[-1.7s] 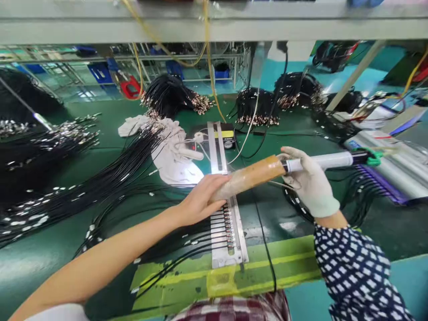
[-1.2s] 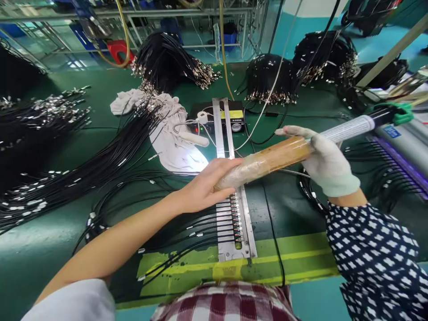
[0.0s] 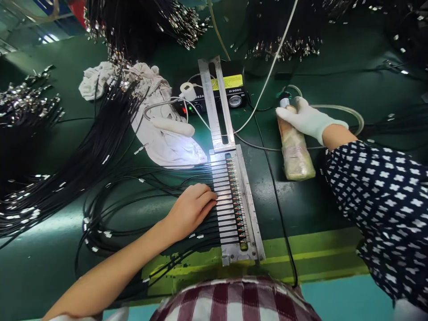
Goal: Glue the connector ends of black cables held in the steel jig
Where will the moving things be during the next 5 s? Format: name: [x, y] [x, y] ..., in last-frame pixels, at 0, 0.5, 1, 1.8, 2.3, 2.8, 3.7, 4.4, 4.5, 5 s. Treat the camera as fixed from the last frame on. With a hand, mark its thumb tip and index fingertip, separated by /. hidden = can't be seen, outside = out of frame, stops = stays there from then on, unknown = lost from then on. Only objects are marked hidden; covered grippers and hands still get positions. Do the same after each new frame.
left hand: [214, 201]/[216, 201] [212, 201]/[215, 203] [211, 194]/[214, 196] [207, 209]/[217, 208] [228, 215]/[240, 212] [229, 215]/[242, 212] [227, 215]/[243, 213] [212, 196]/[218, 196] [212, 194]/[217, 193] [216, 193]/[223, 191]

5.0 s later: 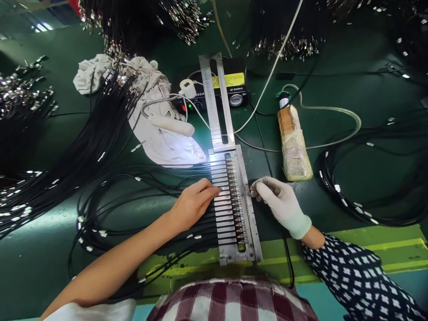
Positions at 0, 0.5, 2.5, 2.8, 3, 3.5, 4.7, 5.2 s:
glue syringe with white label and green cap: [284, 102] [284, 102] hidden [328, 170] [302, 166] [293, 197] [287, 190] [289, 191]
tape-wrapped tan sleeve: [294, 144] [294, 144] [290, 117] [285, 124] stops
left hand: [214, 194]/[222, 192] [213, 195]/[222, 192] [276, 154]/[276, 119] [228, 159]/[234, 151] [206, 190]/[215, 185] [205, 196]/[216, 188] stops

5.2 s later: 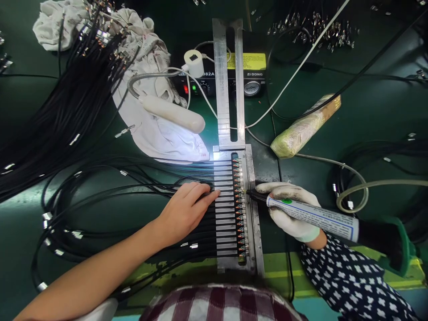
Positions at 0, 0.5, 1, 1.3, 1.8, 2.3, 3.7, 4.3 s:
glue syringe with white label and green cap: [321, 219] [321, 217] [324, 219] [320, 217] [325, 224] [321, 224] [324, 224] [326, 239]
right hand: [265, 209]/[270, 198] [266, 209]/[271, 198] [269, 210]/[274, 199] [265, 208]/[272, 197] [269, 214]/[275, 201] [267, 213]/[273, 204] [267, 215]/[272, 205] [269, 224]/[272, 216]

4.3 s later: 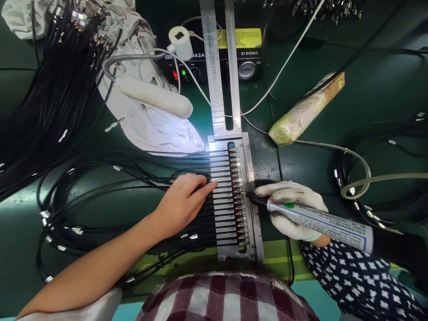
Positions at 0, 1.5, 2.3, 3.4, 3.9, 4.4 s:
glue syringe with white label and green cap: [328, 226] [328, 214] [326, 216] [317, 157] [286, 170] [285, 171]
left hand: [205, 192]/[217, 184] [205, 192]/[218, 184] [206, 193]/[219, 184] [224, 180]/[226, 173] [218, 190]/[223, 183] [216, 192]/[222, 184]
right hand: [267, 213]/[271, 204] [274, 213]/[277, 201] [270, 214]/[275, 201] [356, 186]/[330, 178] [281, 205]/[277, 190] [277, 204]/[274, 188]

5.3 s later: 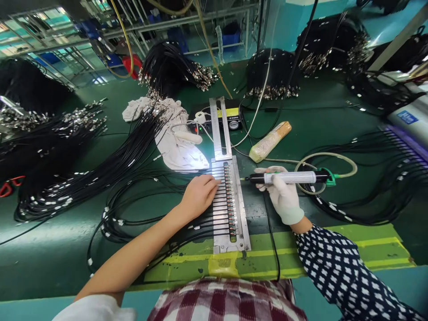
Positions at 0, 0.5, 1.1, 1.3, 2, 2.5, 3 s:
glue syringe with white label and green cap: [291, 178] [348, 165] [309, 166] [299, 162] [272, 112] stops
tape-wrapped tan sleeve: [270, 142] [276, 139] [247, 182] [250, 183] [263, 136] stops
steel jig holding black cables: [228, 200] [228, 200] [228, 200] [228, 200] [228, 200] [233, 191] [224, 189]
left hand: [216, 185]/[220, 183] [270, 153]/[269, 137] [221, 199]/[232, 181] [228, 204]/[238, 181] [246, 144]/[244, 136] [196, 173]/[198, 164] [195, 173]/[197, 164]
right hand: [275, 173]/[271, 171] [390, 154]/[355, 152] [318, 163]/[298, 162] [307, 160]/[279, 153] [322, 160]/[315, 153] [216, 109]/[217, 102] [208, 68]/[211, 71]

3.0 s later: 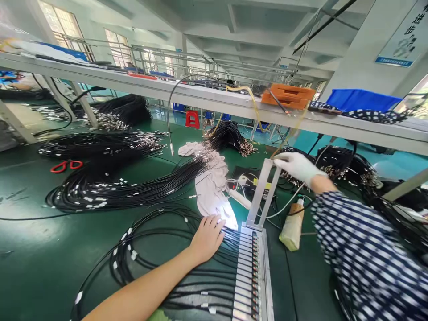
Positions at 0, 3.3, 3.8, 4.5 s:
steel jig holding black cables: [252, 267] hidden [359, 231] [361, 233]
left hand: [223, 231]/[227, 222] [268, 249]/[262, 246] [266, 251]/[257, 249] [265, 249]/[257, 250]

